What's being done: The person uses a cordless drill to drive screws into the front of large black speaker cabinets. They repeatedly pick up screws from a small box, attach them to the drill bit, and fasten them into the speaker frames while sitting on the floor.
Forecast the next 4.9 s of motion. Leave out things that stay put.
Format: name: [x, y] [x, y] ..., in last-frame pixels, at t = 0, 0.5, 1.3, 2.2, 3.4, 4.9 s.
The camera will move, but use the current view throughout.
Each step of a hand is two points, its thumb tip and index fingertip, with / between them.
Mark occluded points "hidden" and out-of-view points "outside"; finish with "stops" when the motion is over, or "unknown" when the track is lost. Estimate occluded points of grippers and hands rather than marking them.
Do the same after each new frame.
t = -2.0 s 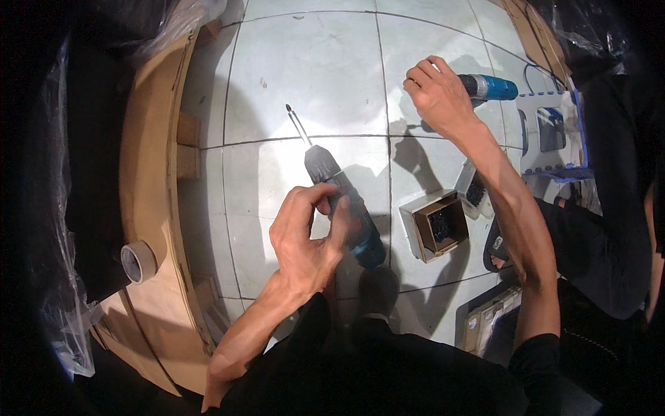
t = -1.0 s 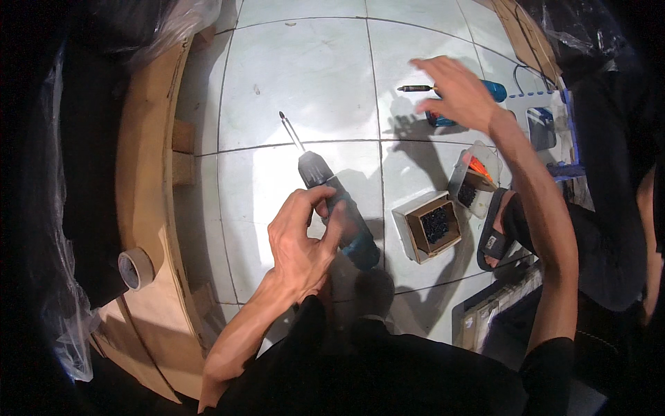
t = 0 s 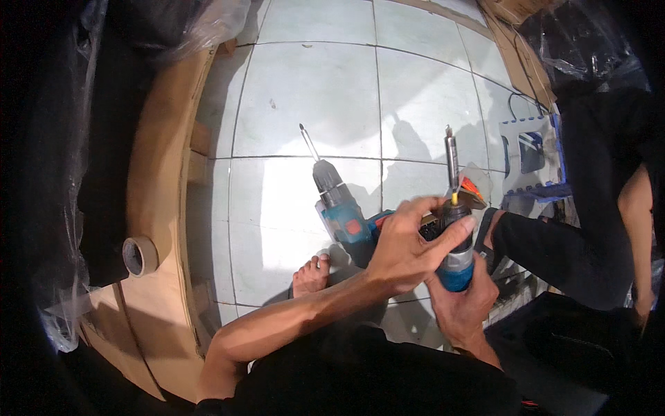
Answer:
blue cordless drill with silver collar and thick dark bit holder: [455, 253] [416, 298] [403, 308] [393, 314] [376, 328] [369, 323]
left hand: [461, 226]/[447, 217] [447, 293]/[425, 293] [427, 308]/[413, 305] [406, 326]/[396, 313] [389, 345]/[388, 326] [377, 339]/[373, 327]
right hand: [424, 272]/[459, 249] [476, 228]/[467, 217] [458, 217]/[451, 221] [431, 266]/[416, 269] [433, 299]/[457, 304] [429, 270]/[431, 270]

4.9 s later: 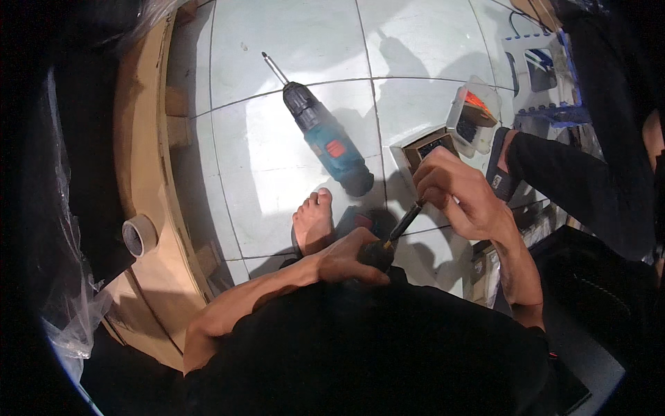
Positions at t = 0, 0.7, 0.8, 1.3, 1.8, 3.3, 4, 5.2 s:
blue cordless drill with silver collar and thick dark bit holder: [370, 261] [341, 269] [335, 270] [339, 271] [340, 272] [287, 237] stops
teal cordless drill with black chuck and long silver bit: [326, 137] [326, 137] [326, 137] [326, 137] [326, 137] [341, 195] [336, 207] [338, 207]
left hand: [380, 280]/[378, 264] [343, 273]/[355, 271] [335, 267]/[352, 268] [332, 265]/[352, 267] [336, 265]/[353, 268] [296, 219]/[302, 214] [302, 216]/[306, 210] [302, 216]/[308, 210]
right hand: [427, 192]/[431, 193] [385, 180]/[380, 179] [377, 180]/[368, 175] [365, 190]/[357, 176] [367, 193]/[362, 176] [354, 228]/[369, 179] [346, 238]/[359, 191] [348, 239]/[360, 192]

